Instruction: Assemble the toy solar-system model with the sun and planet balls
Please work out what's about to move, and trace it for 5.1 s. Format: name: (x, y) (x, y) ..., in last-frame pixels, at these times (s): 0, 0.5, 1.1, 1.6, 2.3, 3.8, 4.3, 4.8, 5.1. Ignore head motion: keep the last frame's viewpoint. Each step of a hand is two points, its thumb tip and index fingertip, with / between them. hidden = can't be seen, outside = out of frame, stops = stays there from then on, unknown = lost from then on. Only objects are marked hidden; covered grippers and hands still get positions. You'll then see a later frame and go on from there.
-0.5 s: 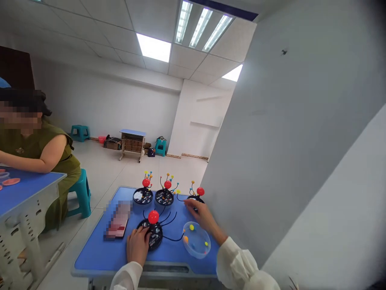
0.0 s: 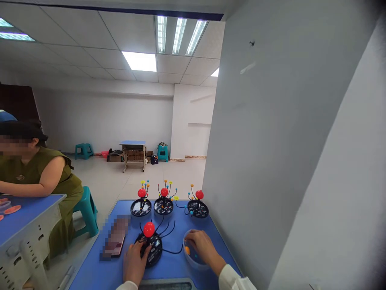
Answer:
small orange planet ball: hidden hidden (164, 229) (147, 230) hidden (140, 235) stops
blue planet ball: hidden hidden hidden hidden hidden hidden hidden (190, 256) (183, 268)
left hand: (147, 243)/(147, 243) (147, 243)/(147, 242) (139, 238)/(141, 235) (140, 237)/(146, 236) (140, 238)/(147, 239) (138, 245)/(140, 238) (144, 261)/(151, 257) (174, 279)/(179, 264) (176, 279)/(181, 280)
right hand: (189, 239)/(184, 242) (190, 232)/(186, 236) (166, 225)/(163, 226) (146, 226)/(146, 228) (141, 229)/(139, 236) (181, 212)/(177, 214) (194, 251)/(193, 256) (191, 251)/(186, 251) (183, 266)/(181, 262)

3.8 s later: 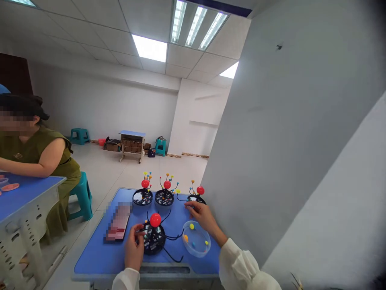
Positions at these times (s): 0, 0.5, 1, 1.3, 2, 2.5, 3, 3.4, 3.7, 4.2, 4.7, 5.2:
blue planet ball: hidden hidden (198, 246) (192, 256) (184, 261) (185, 264) (180, 266) (176, 267) (174, 270) (168, 276) stops
small yellow planet ball: (206, 242) (206, 242) (206, 242) (206, 242) (206, 242) (206, 242) (206, 242) (206, 242) (206, 242) (191, 238) (171, 234) (158, 232)
left hand: (141, 231)/(143, 225) (147, 246)/(153, 243) (174, 265)/(179, 252) (177, 265)/(180, 266) (174, 264)/(178, 271) (176, 263)/(179, 271) (176, 262)/(178, 272) (173, 269)/(175, 271) unknown
right hand: (186, 205)/(182, 207) (195, 242)/(194, 246) (196, 241)/(189, 240) (188, 254)/(184, 250) (181, 257)/(179, 257) (183, 258)/(179, 259) (180, 261)/(177, 264) (193, 246)/(188, 239) (209, 234)/(203, 237) unknown

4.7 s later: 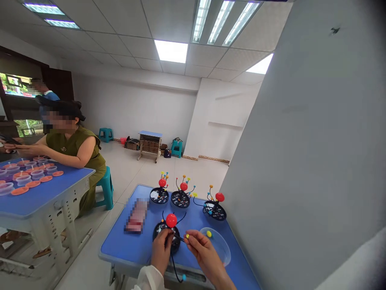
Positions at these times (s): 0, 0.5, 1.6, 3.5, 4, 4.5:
small yellow planet ball: (187, 236) (173, 232) (172, 232) (167, 229) stops
left hand: (171, 232)/(175, 233) (171, 232)/(175, 234) (169, 234)/(173, 234) (165, 269)/(173, 253) (171, 265)/(174, 261) (172, 268)/(177, 264)
right hand: (189, 234)/(185, 231) (174, 229)/(172, 231) (185, 229)/(182, 223) (221, 240)/(212, 236) (230, 242)/(225, 245) (204, 243)/(200, 240)

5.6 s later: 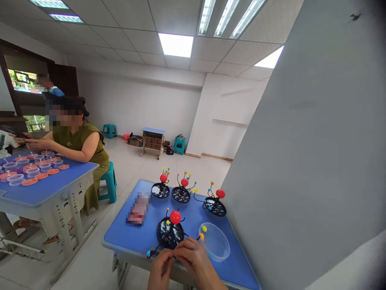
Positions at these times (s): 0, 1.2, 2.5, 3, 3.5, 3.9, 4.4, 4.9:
left hand: (174, 254)/(180, 258) (168, 275)/(178, 258) (185, 262)/(192, 265) unknown
right hand: (175, 252)/(168, 253) (209, 230)/(211, 234) (193, 254)/(188, 257) unknown

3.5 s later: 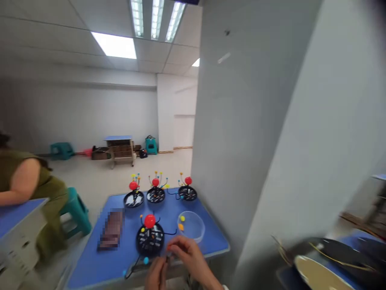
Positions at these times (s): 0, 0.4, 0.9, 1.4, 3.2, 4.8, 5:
black round model base with wire arms: (150, 239) (148, 238) (148, 238) (148, 237) (148, 231) stops
blue planet ball: (125, 272) (125, 272) (125, 272) (125, 272) (126, 238) stops
left hand: (169, 253)/(176, 251) (162, 256)/(169, 262) (165, 255)/(170, 260) (164, 258)/(171, 254) (156, 258)/(157, 243) (156, 228)/(159, 219) (157, 230)/(160, 221)
right hand: (164, 245)/(162, 249) (164, 246)/(162, 248) (164, 246)/(162, 248) (163, 252)/(162, 261) (181, 222)/(178, 221) (180, 218)/(176, 221) (181, 217)/(178, 219)

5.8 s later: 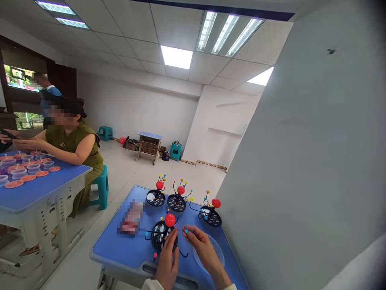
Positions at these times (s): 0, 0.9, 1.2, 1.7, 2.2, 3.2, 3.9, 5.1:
small light-blue planet ball: (186, 231) (176, 229) (175, 230) (177, 230) (175, 230) stops
large yellow planet ball: hidden hidden hidden hidden hidden (202, 239) (190, 249) (182, 257)
left hand: (176, 246)/(177, 228) (177, 246)/(179, 230) (176, 247)/(179, 231) (176, 233)/(176, 234) (179, 226)/(177, 234) (167, 233)/(171, 237) (177, 260)/(183, 258) (178, 258)/(185, 260)
right hand: (187, 229)/(182, 227) (175, 227)/(174, 230) (175, 228)/(174, 230) (177, 228)/(174, 229) (179, 230)/(174, 234) (205, 235)/(200, 237) (192, 247)/(186, 242) (180, 256)/(177, 257)

